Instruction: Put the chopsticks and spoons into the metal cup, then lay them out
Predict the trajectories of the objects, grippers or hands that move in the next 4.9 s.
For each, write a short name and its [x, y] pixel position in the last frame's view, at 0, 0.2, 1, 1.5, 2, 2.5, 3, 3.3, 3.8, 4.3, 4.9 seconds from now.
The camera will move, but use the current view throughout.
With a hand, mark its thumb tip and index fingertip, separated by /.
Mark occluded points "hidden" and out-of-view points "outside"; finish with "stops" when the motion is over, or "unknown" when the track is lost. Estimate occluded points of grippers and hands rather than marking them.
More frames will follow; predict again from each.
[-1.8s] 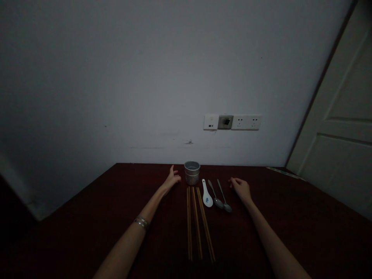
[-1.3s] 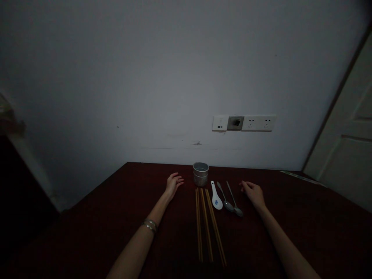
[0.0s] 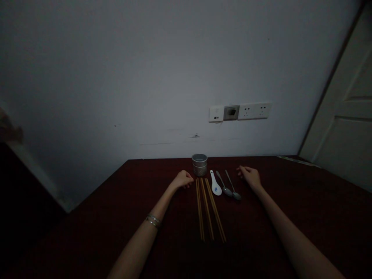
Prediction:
pair of wooden chopsticks: [200, 208] [200, 208] [201, 209] [200, 191] [205, 185] [207, 178] [203, 175] [204, 177] stops
left hand: [193, 181]/[193, 184] [198, 184]/[194, 189] [204, 190]/[200, 191] [203, 169]/[200, 173] [210, 168]/[205, 167] [214, 166]/[214, 164] [209, 162]/[211, 165] [210, 164]/[212, 166] stops
right hand: [239, 166]/[237, 170] [238, 156]/[234, 160] [224, 147]/[220, 154] [215, 149]/[213, 154] [206, 153]/[205, 156] [210, 153]/[206, 157] [212, 153]/[207, 139] [212, 155]/[204, 142] [215, 157]/[204, 145] [217, 158]/[205, 145] [218, 158]/[204, 148]

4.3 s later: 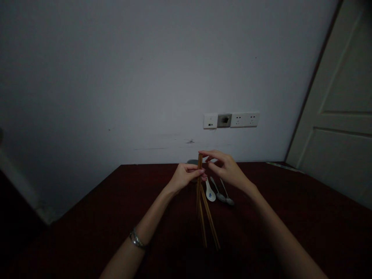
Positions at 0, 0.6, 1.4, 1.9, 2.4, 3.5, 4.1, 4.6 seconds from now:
pair of wooden chopsticks: [199, 184] [200, 185] [199, 185] [199, 185] [200, 186] [201, 187] [204, 183] [207, 179]
left hand: [204, 171]/[206, 173] [205, 172]/[207, 172] [205, 172]/[207, 172] [204, 172]/[206, 172] [205, 173]/[207, 174] [208, 173]/[210, 174] [210, 185]/[212, 189] [192, 187]/[195, 184]
right hand: [211, 164]/[199, 151] [212, 164]/[199, 154] [212, 163]/[198, 154] [206, 159]/[202, 156] [202, 161]/[201, 160] [202, 161]/[201, 161] [206, 158]/[206, 157] [210, 154]/[210, 153]

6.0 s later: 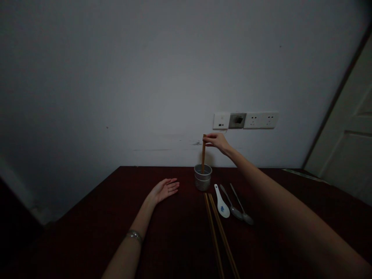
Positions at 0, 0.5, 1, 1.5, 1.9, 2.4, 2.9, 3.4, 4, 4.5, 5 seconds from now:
pair of wooden chopsticks: [203, 158] [203, 160] [203, 161] [202, 161] [203, 161] [212, 162] stops
left hand: [170, 180]/[176, 180] [170, 180]/[176, 180] [170, 180]/[176, 179] [170, 180]/[175, 179] [170, 180]/[176, 179] [170, 180]/[176, 179] [169, 180]/[174, 177] [166, 179]/[170, 175] [178, 189]/[182, 190] [205, 200]/[205, 200] [210, 203]/[205, 199]
right hand: [203, 139]/[204, 139] [202, 144]/[202, 144] [201, 144]/[202, 144] [201, 144]/[202, 144] [201, 147]/[201, 145] [207, 147]/[207, 143] [253, 180]/[249, 177] [262, 201]/[259, 195] stops

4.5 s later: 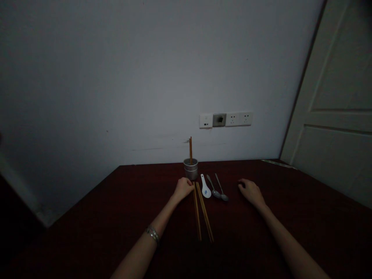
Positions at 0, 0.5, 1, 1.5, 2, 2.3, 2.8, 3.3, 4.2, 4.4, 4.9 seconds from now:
pair of wooden chopsticks: [197, 211] [197, 211] [197, 211] [197, 207] [192, 186] [191, 185] [190, 181] [191, 180] [191, 179] [191, 180] [192, 184]
left hand: [192, 187]/[193, 187] [196, 189]/[193, 187] [197, 188]/[193, 187] [196, 181]/[194, 184] [189, 161]/[187, 164] [189, 160]/[187, 163] [188, 158]/[186, 161] [190, 158]/[188, 161] [194, 158]/[196, 162] [195, 160]/[197, 164] [200, 166]/[202, 169]
right hand: [241, 184]/[238, 182] [241, 184]/[238, 182] [241, 184]/[238, 182] [241, 184]/[238, 182] [241, 184]/[238, 182] [236, 170]/[233, 167] [187, 178]/[188, 177] [188, 176]/[190, 182] [190, 178]/[189, 182] [199, 168]/[196, 170] [204, 162]/[195, 151]

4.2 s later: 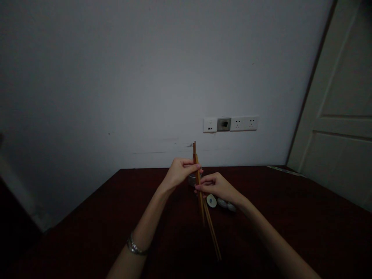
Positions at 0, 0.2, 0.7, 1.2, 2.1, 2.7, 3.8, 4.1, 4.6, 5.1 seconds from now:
left hand: [201, 165]/[202, 169] [203, 168]/[204, 172] [208, 175]/[210, 179] [208, 176]/[210, 181] [207, 177]/[209, 180] [205, 173]/[207, 175] [199, 166]/[199, 168] [198, 166]/[200, 169] [194, 166]/[195, 167] [176, 172]/[178, 174]
right hand: [197, 188]/[196, 191] [207, 177]/[203, 178] [212, 171]/[203, 159] [211, 174]/[201, 163] [213, 174]/[202, 161] [216, 167]/[209, 161] [195, 189]/[197, 190] [193, 190]/[196, 191] [191, 191]/[194, 194] [191, 191]/[193, 193]

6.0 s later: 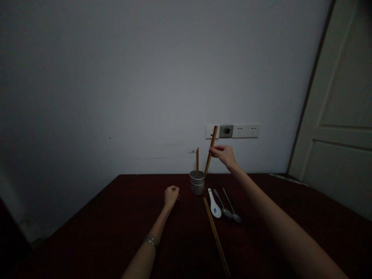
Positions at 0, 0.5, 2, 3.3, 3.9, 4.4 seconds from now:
pair of wooden chopsticks: [210, 152] [203, 160] [200, 167] stops
right hand: [209, 148]/[210, 151] [203, 156]/[203, 158] [199, 166]/[199, 168] [214, 169]/[213, 171] [243, 195]/[240, 195] [244, 197]/[239, 196]

